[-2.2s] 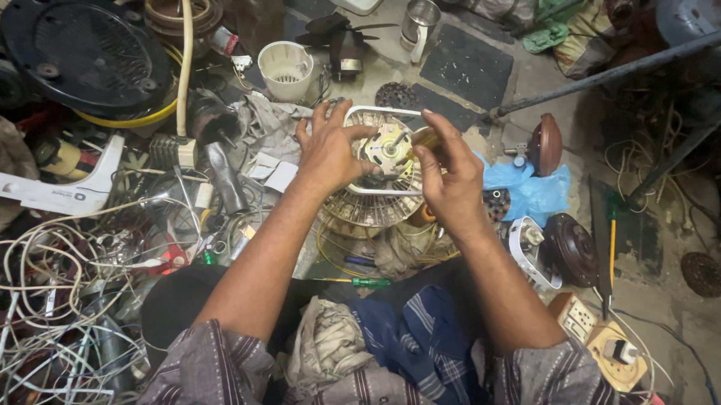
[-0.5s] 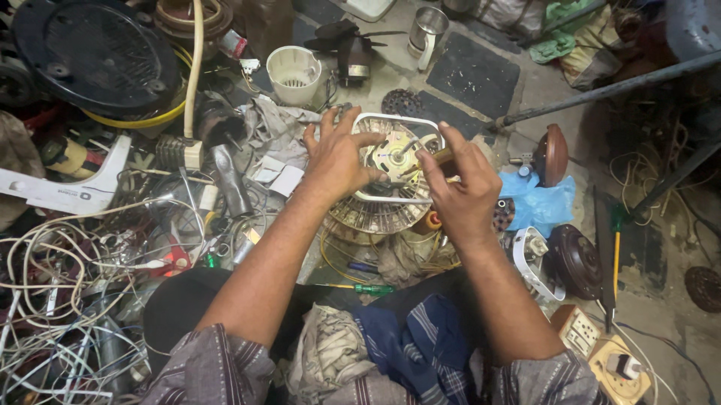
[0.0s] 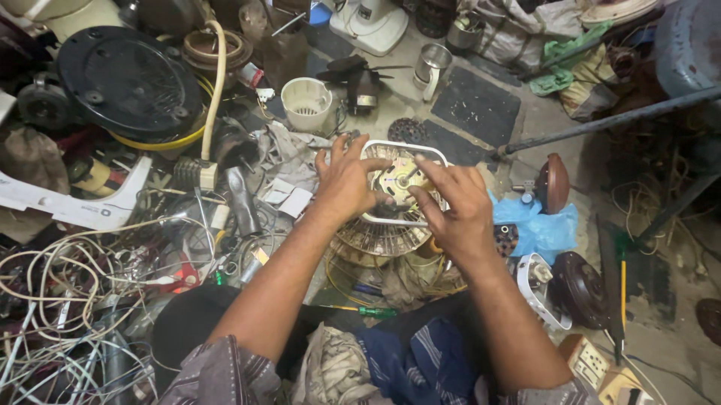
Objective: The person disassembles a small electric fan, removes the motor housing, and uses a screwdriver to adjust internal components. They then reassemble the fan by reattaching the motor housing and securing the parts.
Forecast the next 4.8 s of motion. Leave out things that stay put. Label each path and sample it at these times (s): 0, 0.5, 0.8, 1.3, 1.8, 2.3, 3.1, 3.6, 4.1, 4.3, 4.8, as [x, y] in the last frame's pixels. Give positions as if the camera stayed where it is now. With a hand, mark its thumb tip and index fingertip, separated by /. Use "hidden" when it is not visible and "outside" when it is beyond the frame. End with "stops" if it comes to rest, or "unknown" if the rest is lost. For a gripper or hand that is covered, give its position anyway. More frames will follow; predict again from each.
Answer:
fan motor with white frame: [401, 182] [393, 180] [386, 181] [386, 179] [388, 175] [397, 175] [395, 174] [393, 178] [383, 178] [388, 179] [390, 174]
yellow-handled screwdriver: [431, 185] [416, 174] [407, 168] [413, 175] [414, 168] [431, 122] [425, 127] [413, 133] [403, 139] [407, 144] [408, 131]
left hand: [389, 206]/[390, 167] [381, 200]/[381, 165] [374, 201]/[376, 163] [373, 199]/[375, 162] [381, 198]/[380, 160] [382, 197]/[382, 158] [380, 198]/[381, 159] [377, 193]/[370, 154] [370, 199]/[371, 162] [374, 199]/[374, 161] [377, 199]/[378, 160]
right hand: [419, 190]/[422, 152] [410, 186]/[411, 152] [398, 183]/[400, 143] [401, 180]/[401, 139] [406, 180]/[414, 143] [433, 128]/[446, 79] [414, 129]/[430, 87] [402, 126]/[405, 93] [401, 135]/[401, 96] [403, 138]/[406, 100] [399, 139]/[400, 99]

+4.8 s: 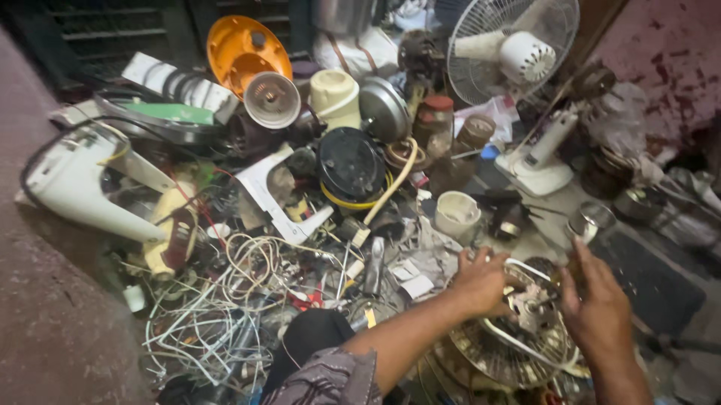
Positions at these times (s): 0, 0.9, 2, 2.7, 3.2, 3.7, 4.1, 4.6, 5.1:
fan motor with white frame: [533, 307] [545, 312] hidden hidden [517, 293] [533, 292] [531, 289] [530, 292] [533, 300]
white vented motor housing: [272, 101] [272, 101] [272, 101] [278, 88] [375, 175] [447, 275] [439, 256] stops
left hand: [511, 324]/[523, 289] [523, 328]/[523, 273] [374, 189]/[369, 158] [259, 94]/[253, 86] [362, 197]/[358, 186] [423, 282]/[416, 274] [444, 304]/[433, 288] [447, 307]/[442, 291] [442, 304]/[436, 281]
right hand: [558, 277]/[570, 244] [631, 294]/[653, 276] unknown

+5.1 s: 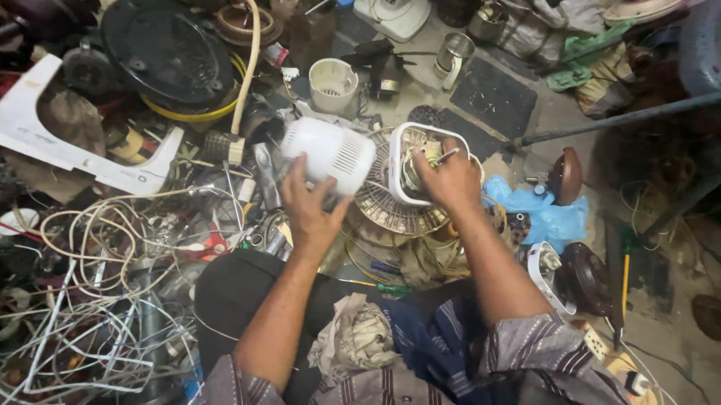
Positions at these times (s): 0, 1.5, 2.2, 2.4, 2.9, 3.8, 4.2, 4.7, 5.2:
fan motor with white frame: [426, 163] [448, 213] [445, 210] [472, 200] [445, 208] [509, 221] [502, 225] [511, 220] [503, 222]
white vented motor housing: [329, 156] [400, 205] [394, 205] [411, 214] [398, 217] [417, 185] [435, 186] [431, 179] [420, 177]
left hand: [347, 202]/[333, 183] [410, 232]/[393, 221] [407, 232]/[390, 224] [407, 231]/[392, 223] [419, 249]/[396, 222] [405, 226]/[401, 205] [408, 222]/[409, 203] [395, 217]/[391, 203] [394, 219]/[384, 203]
right hand: [415, 155]/[443, 146] [473, 194]/[461, 177] [455, 190]/[447, 171] [483, 181]/[470, 163] [453, 182]/[450, 169] [545, 217]/[524, 193] [538, 225]/[518, 206] [548, 221]/[518, 203] [537, 220]/[509, 207]

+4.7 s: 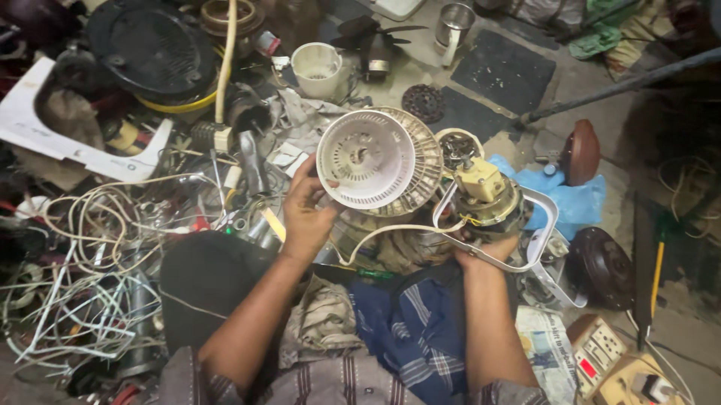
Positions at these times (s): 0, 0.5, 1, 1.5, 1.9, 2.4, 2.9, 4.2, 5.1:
fan motor with white frame: [491, 205] [482, 207] [477, 207] [473, 204] [469, 206] [398, 133] [380, 128] [387, 128] [387, 128]
white vented motor housing: [365, 160] [359, 157] [364, 158] [370, 165] [279, 132] [255, 152] [253, 166] [248, 153] [242, 159]
left hand: [343, 199]/[336, 185] [344, 201]/[332, 186] [347, 204]/[335, 189] [348, 206]/[336, 193] [266, 174]/[251, 159] [246, 182]/[233, 164] [246, 188]/[238, 168] [258, 181]/[261, 160] [353, 258]/[353, 257]
right hand: [519, 204]/[486, 186] [508, 204]/[478, 190] [503, 207]/[480, 189] [500, 205]/[476, 194] [500, 208]/[482, 192] [416, 116]/[422, 112] [386, 111]/[400, 112] [452, 195]/[451, 187] [422, 194]/[425, 193]

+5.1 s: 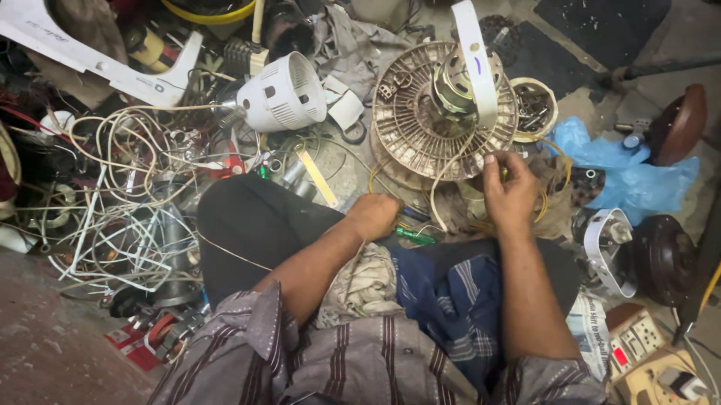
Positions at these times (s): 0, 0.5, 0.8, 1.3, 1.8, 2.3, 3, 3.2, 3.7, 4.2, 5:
yellow-handled screwdriver: hidden hidden hidden hidden hidden hidden [573, 300] [573, 297] [485, 233] [606, 96] [547, 51]
left hand: [394, 216]/[393, 214] [394, 219]/[392, 219] [393, 221]/[387, 218] [391, 189]/[392, 180] [394, 190]/[394, 181] [393, 190]/[394, 175] [504, 273]/[522, 255] [556, 311]/[581, 296] [412, 146]/[425, 157] [444, 84]/[438, 42] [436, 88]/[420, 52]
right hand: [489, 156]/[491, 155] [490, 163]/[492, 163] [602, 168]/[585, 178] [618, 343]/[618, 328] [545, 315]/[544, 307] [527, 306]/[523, 305] [563, 297]/[564, 292] [548, 280]/[547, 264] [511, 205]/[503, 194] [599, 98]/[663, 56] [525, 53]/[562, 8]

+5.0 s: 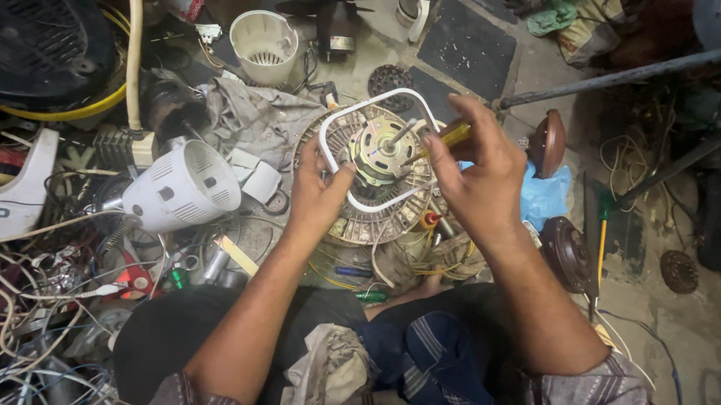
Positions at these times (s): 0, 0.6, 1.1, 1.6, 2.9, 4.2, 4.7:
yellow-handled screwdriver: [447, 138] [428, 146] [427, 159] [421, 153] [438, 147] [415, 95] [402, 107]
left hand: [350, 165]/[327, 130] [401, 176]/[397, 170] [408, 182]/[403, 173] [404, 174]/[398, 166] [403, 178]/[406, 163] [409, 179]/[401, 168] [409, 179]/[405, 163]
right hand: [428, 140]/[450, 102] [411, 151]/[429, 136] [432, 155]/[448, 140] [436, 151]/[448, 136] [453, 149]/[440, 129] [407, 93]/[426, 83] [401, 101]/[410, 73]

